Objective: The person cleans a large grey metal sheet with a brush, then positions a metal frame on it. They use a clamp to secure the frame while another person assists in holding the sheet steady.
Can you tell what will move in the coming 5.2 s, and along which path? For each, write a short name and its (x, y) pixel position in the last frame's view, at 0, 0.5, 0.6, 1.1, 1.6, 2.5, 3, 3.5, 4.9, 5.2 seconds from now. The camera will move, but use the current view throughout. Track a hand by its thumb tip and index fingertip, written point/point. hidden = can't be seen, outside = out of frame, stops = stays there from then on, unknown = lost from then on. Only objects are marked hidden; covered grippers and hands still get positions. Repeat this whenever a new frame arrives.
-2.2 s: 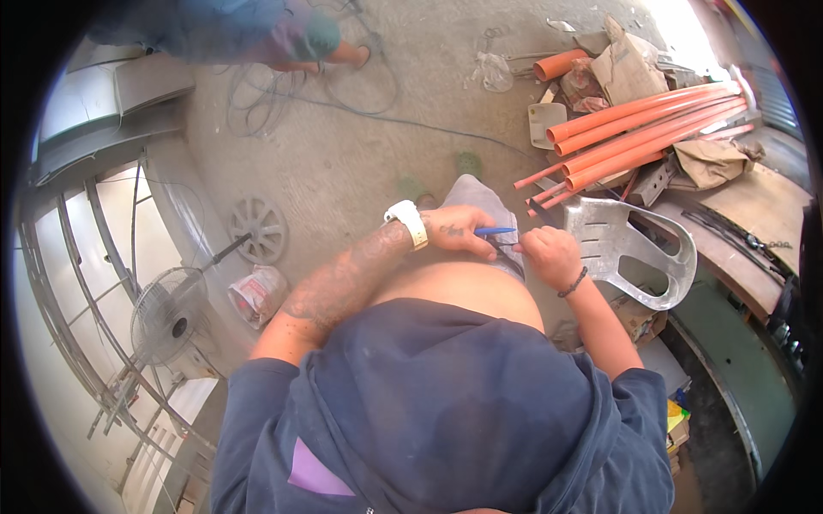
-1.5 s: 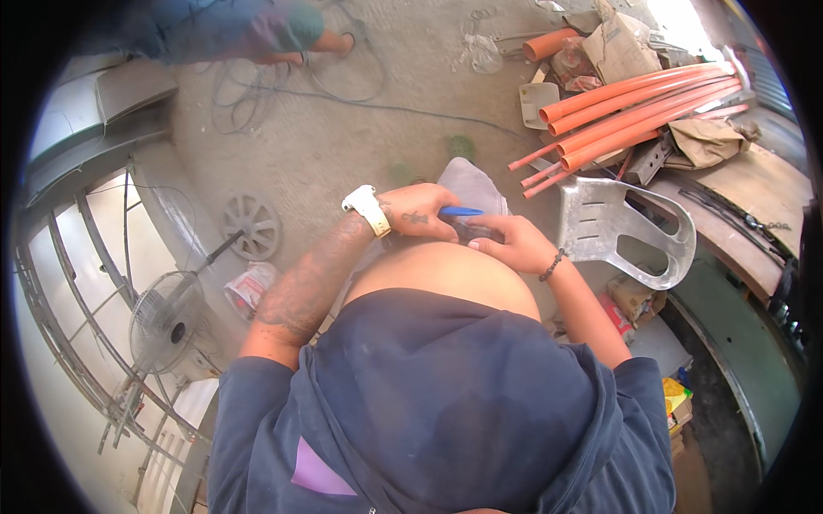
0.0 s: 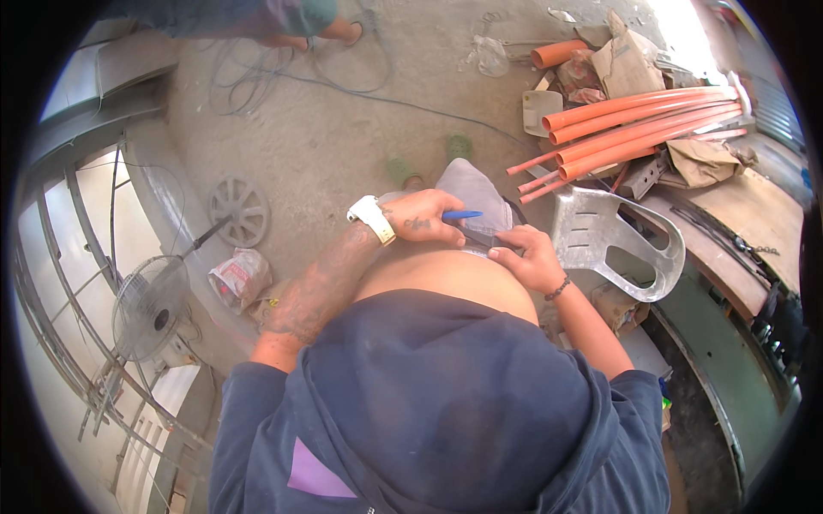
blue-handled paintbrush: (457, 215) (467, 226) (475, 234) (474, 245) (469, 243) (444, 246) (450, 209) (502, 217) (506, 206) (517, 203)
left hand: (461, 243)/(452, 229) (461, 244)/(456, 229) (463, 248)/(461, 232) (462, 251)/(458, 238) (447, 245)/(447, 238) (441, 250)/(430, 236) (444, 227)/(442, 223) (480, 216)/(491, 211) (507, 229)/(499, 219) (516, 230)/(509, 222)
right hand: (495, 256)/(499, 238) (511, 267)/(514, 255) (512, 271)/(513, 256) (509, 277)/(508, 263) (497, 291)/(504, 283) (510, 309)/(519, 309) (511, 269)/(506, 241) (521, 242)/(512, 224) (528, 244)/(534, 247) (530, 243)/(532, 239)

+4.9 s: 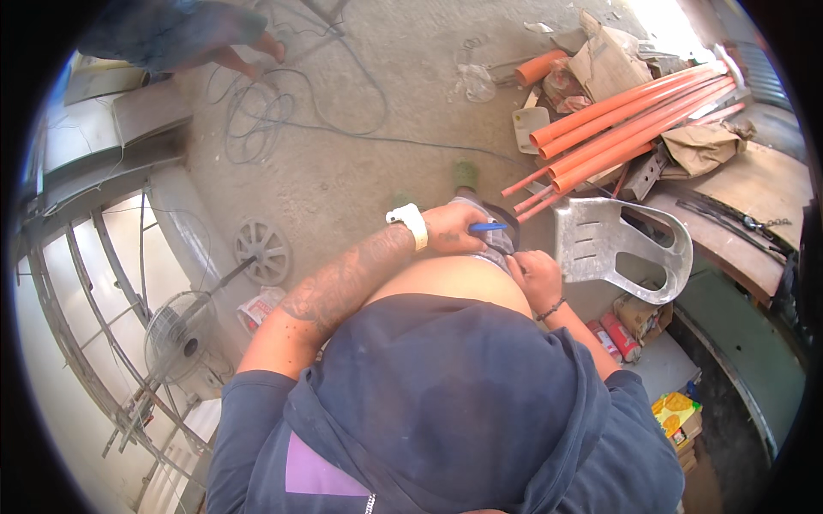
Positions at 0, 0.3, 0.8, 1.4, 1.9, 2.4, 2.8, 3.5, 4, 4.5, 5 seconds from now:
blue-handled paintbrush: (481, 227) (493, 222) (516, 235) (517, 239) (504, 244) (499, 243) (467, 242) (451, 240) (397, 193) (416, 178) (442, 177)
left hand: (483, 249)/(478, 240) (493, 248)/(489, 242) (511, 265)/(503, 252) (514, 271)/(505, 259) (495, 275)/(488, 264) (488, 271)/(483, 260) (463, 271)/(458, 262) (450, 268)/(451, 257) (418, 219)/(421, 206) (432, 202)/(429, 197) (451, 208)/(449, 197)
right hand: (510, 260)/(517, 262) (512, 259)/(514, 255) (513, 263)/(515, 261) (525, 274)/(532, 280) (512, 289)/(518, 291) (496, 271)/(505, 278) (519, 296)/(529, 305) (512, 305)/(521, 316) (492, 237)/(505, 248) (445, 174)/(437, 194) (587, 504)/(580, 474)

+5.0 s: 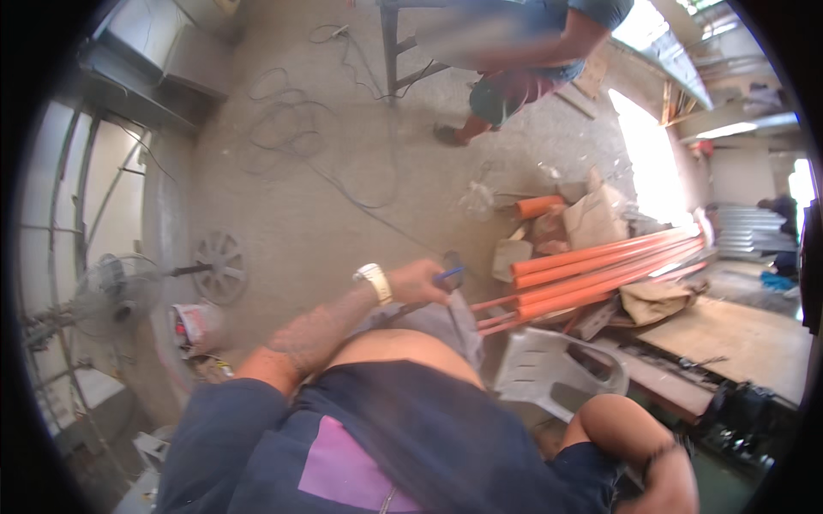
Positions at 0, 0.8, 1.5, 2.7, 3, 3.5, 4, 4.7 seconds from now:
blue-handled paintbrush: (445, 275) (398, 252) (430, 264) (400, 283) (391, 286) (393, 287) stops
left hand: (446, 303)/(444, 293) (416, 280)/(414, 257) (441, 293)/(434, 291) (406, 310)/(405, 299) (395, 310)/(398, 299) (398, 313)/(400, 302) (404, 311)/(402, 302) (407, 311)/(406, 305)
right hand: (603, 500)/(593, 480) (448, 225)/(423, 236) (482, 252)/(473, 256) (418, 306)/(425, 292) (400, 313)/(408, 308) (416, 317)/(425, 317) (434, 342)/(441, 335) (451, 350)/(456, 342)

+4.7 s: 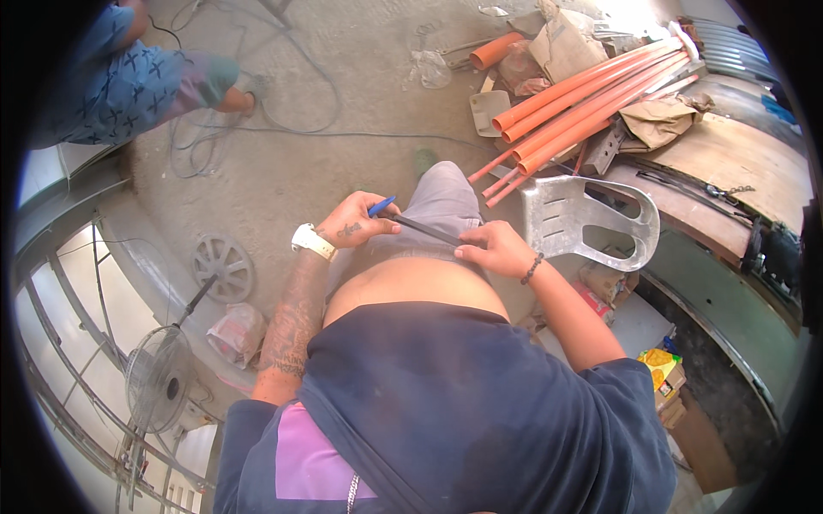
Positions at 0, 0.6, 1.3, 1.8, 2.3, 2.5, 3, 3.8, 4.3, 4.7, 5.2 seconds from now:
blue-handled paintbrush: (378, 207) (388, 206) (385, 215) (411, 223) (375, 258) (379, 269) (364, 254) (372, 250) (355, 251) (356, 236) (423, 213)
left hand: (400, 231)/(397, 223) (403, 230)/(396, 223) (409, 244)/(405, 228) (425, 246)/(421, 242) (389, 268)/(392, 257) (380, 278)/(379, 267) (375, 265)/(375, 268) (385, 270)/(388, 267) (357, 267)/(356, 263) (381, 255)/(379, 260) (441, 234)/(431, 238)
right hand: (464, 255)/(467, 240) (479, 274)/(482, 264) (411, 217)/(421, 225) (449, 192)/(457, 201) (436, 191)/(437, 201) (419, 197)/(421, 207) (416, 192)/(417, 202) (427, 194)/(427, 205) (401, 212)/(403, 219) (411, 199)/(417, 205) (454, 197)/(463, 206)

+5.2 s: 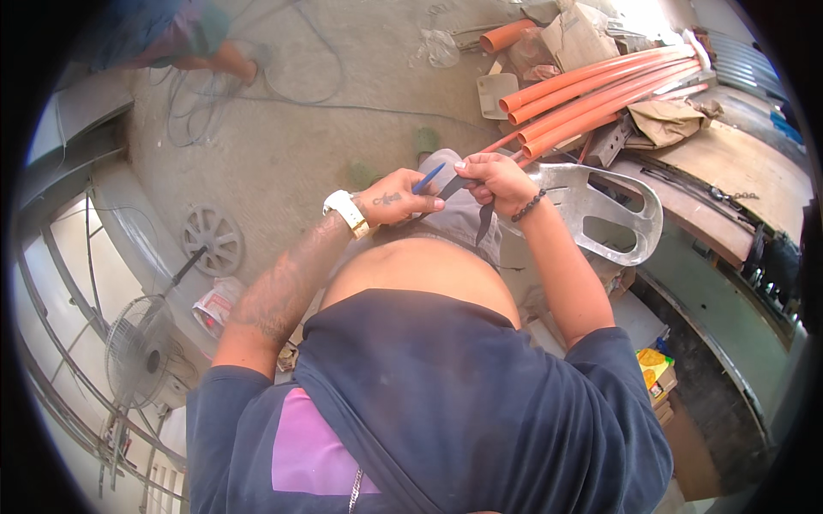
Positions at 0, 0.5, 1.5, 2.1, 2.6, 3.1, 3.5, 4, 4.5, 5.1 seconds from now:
blue-handled paintbrush: (424, 180) (471, 199) (479, 203) (466, 195) (454, 192) (453, 213) (449, 214) (479, 216) (472, 236) (468, 241)
left hand: (442, 203)/(431, 208) (469, 218)/(459, 218) (477, 224)/(465, 225) (470, 217)/(458, 221) (458, 214)/(447, 219) (442, 230)/(435, 225) (439, 234)/(433, 229) (480, 240)/(463, 230) (460, 247)/(451, 238) (457, 257)/(448, 244)
right hand: (459, 166)/(468, 176) (489, 204)/(499, 216) (487, 254)/(490, 273) (497, 247)/(504, 264) (528, 241)/(541, 248) (575, 218)/(587, 225) (584, 162)/(585, 181) (580, 158)/(572, 165) (544, 228)/(539, 236) (554, 248)/(550, 260)

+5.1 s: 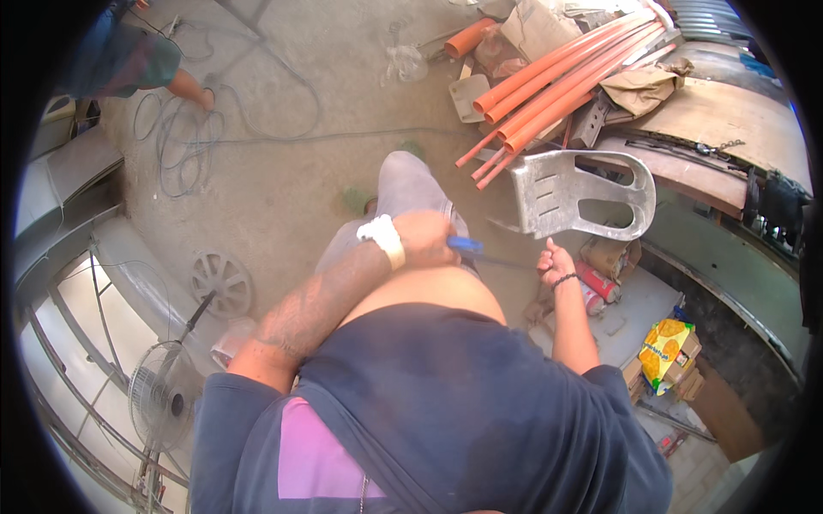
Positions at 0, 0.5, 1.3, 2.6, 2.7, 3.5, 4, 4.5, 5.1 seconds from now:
blue-handled paintbrush: (460, 243) (264, 264) (320, 231) hidden (62, 133) (109, 200) (125, 216) (182, 204) (152, 185)
left hand: (453, 260)/(443, 249) (314, 284)/(323, 248) (354, 228)/(365, 223) unknown
right hand: (552, 235)/(550, 249) (544, 229)/(555, 222) (537, 132)/(538, 131) outside outside (280, 10)/(287, 12) outside (164, 8)/outside (159, 12)/(169, 4)

